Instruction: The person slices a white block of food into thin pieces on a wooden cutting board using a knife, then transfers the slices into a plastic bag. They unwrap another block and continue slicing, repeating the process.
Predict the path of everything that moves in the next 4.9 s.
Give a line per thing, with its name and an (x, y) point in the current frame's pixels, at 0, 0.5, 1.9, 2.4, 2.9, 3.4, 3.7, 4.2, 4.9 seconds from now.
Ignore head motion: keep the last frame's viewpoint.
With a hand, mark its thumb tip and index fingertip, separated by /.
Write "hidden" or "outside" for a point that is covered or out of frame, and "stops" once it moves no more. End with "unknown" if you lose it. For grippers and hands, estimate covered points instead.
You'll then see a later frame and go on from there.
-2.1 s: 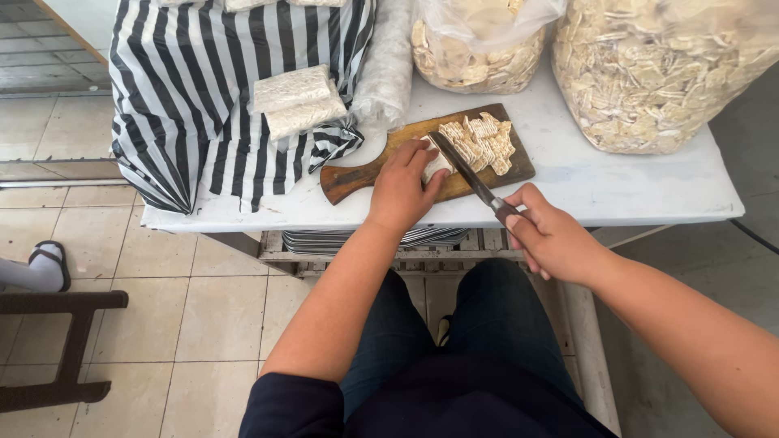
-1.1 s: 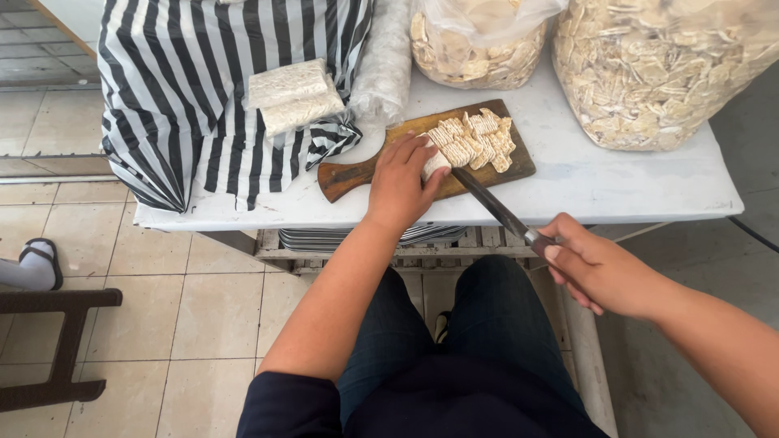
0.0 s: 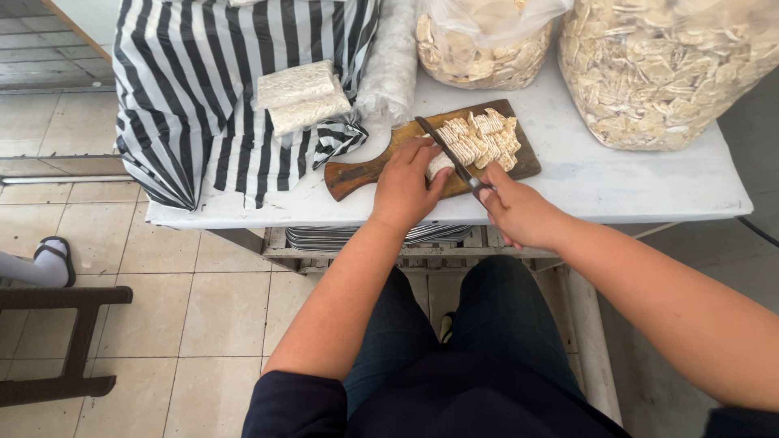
knife with wooden handle: (465, 174) (506, 204) (487, 188) (463, 172) (508, 222) (478, 183) (467, 175) (504, 222) (518, 208)
right hand: (481, 194)/(479, 190) (528, 227)/(528, 225) (509, 212)/(509, 209) (480, 191)/(480, 188) (531, 246)/(535, 251) (500, 206)/(499, 199) (487, 196)/(488, 193) (524, 241)/(529, 246) (547, 232)/(545, 231)

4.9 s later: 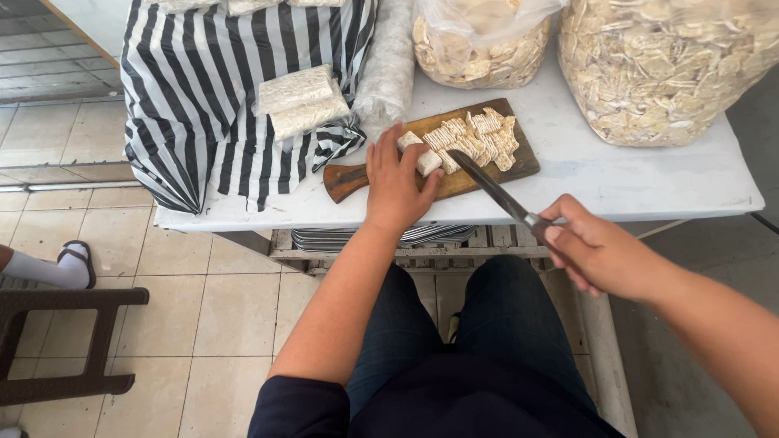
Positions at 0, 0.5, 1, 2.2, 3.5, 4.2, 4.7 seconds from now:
knife with wooden handle: (514, 208) (471, 192) (475, 186) (464, 180) (463, 175) (507, 198) (469, 180)
right hand: (543, 232)/(542, 231) (493, 213)/(492, 211) (498, 206)/(495, 203) (483, 200)/(481, 197) (479, 194)/(479, 191) (528, 222)/(533, 222) (490, 200)/(489, 196)

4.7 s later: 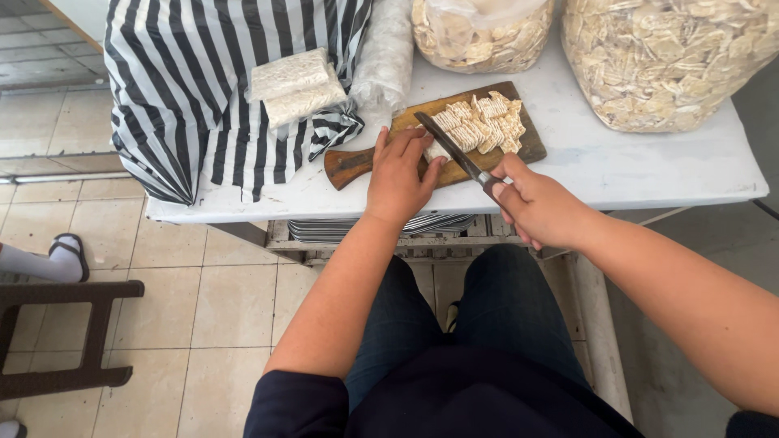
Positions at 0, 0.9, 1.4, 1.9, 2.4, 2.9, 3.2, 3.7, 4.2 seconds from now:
knife with wooden handle: (472, 169) (498, 181) (467, 167) (506, 211) (480, 172) (469, 169) (456, 161) (527, 213) (470, 169)
right hand: (494, 189)/(493, 185) (520, 203)/(522, 202) (490, 188)/(489, 184) (525, 227)/(531, 232) (501, 193)/(505, 190) (492, 190)/(491, 187) (473, 175)/(471, 176) (556, 230)/(553, 230) (494, 192)/(492, 187)

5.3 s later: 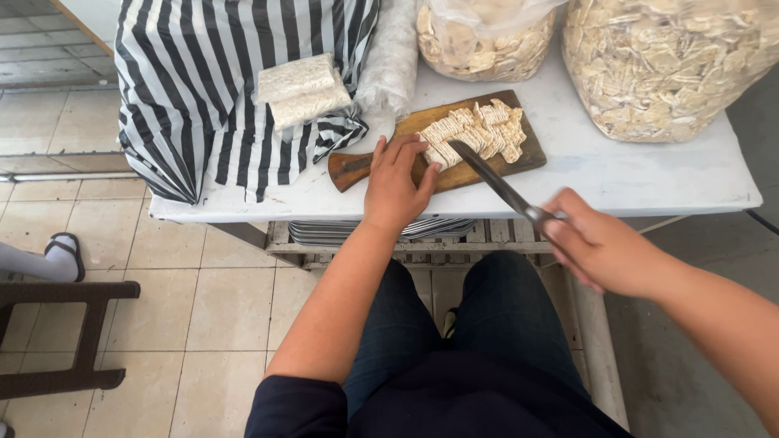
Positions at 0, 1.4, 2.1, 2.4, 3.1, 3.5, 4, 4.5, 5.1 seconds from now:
knife with wooden handle: (517, 202) (504, 196) (466, 180) (454, 176) (470, 188) (460, 180) (490, 213) (482, 188) (468, 181)
right hand: (542, 226)/(544, 226) (528, 219)/(528, 219) (488, 201)/(486, 196) (467, 193)/(470, 191) (492, 207)/(491, 204) (481, 199)/(479, 195) (511, 232)/(512, 232) (502, 207)/(505, 205) (484, 200)/(487, 196)

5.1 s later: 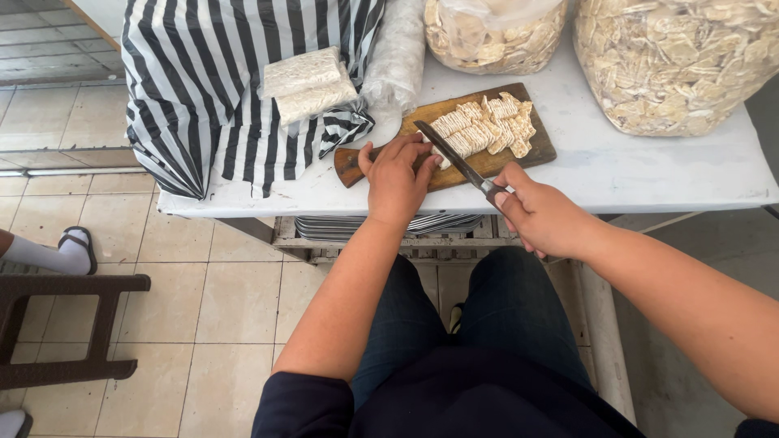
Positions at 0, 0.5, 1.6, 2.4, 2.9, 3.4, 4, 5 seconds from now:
knife with wooden handle: (476, 178) (463, 168) (481, 182) (468, 174) (530, 219) (482, 186) (469, 178) (578, 200)
left hand: (437, 159)/(429, 150) (437, 156)/(429, 151) (436, 158)/(429, 156) (437, 155)/(430, 156) (435, 155)/(430, 157) (438, 163)/(432, 164) (437, 162)/(433, 167) (401, 179)/(384, 141)
right hand: (492, 197)/(495, 193) (476, 184)/(476, 179) (501, 199)/(503, 198) (481, 191)/(484, 185) (560, 239)/(554, 234) (500, 204)/(503, 202) (490, 198)/(489, 196) (618, 232)/(601, 229)

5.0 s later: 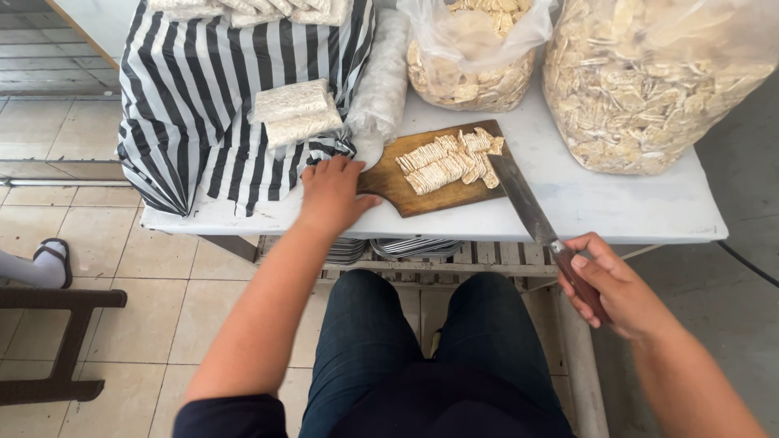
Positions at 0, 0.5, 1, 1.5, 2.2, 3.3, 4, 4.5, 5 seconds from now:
knife with wooden handle: (542, 225) (565, 218) (625, 175) (598, 172) (575, 143) outside (442, 14) (463, 14) (471, 20)
wooden cutting board: (432, 170) (443, 158) (452, 45) outside outside outside outside outside outside
pile of thin food slices: (450, 161) (450, 161) (464, 27) outside outside outside outside outside outside
smaller clear plastic bag of slices: (472, 51) (472, 51) (472, 51) (472, 51) (472, 51) (482, 0) stops
left hand: (378, 201)/(363, 165) (380, 188)/(359, 170) (357, 99)/(326, 83) outside outside outside outside outside outside
right hand: (578, 256)/(563, 253) (595, 249)/(581, 243) (651, 215)/(638, 199) (627, 209)/(609, 197) (603, 175)/(588, 168) outside (470, 35)/(463, 38) (487, 29)/(484, 34) (491, 32)/(484, 40)

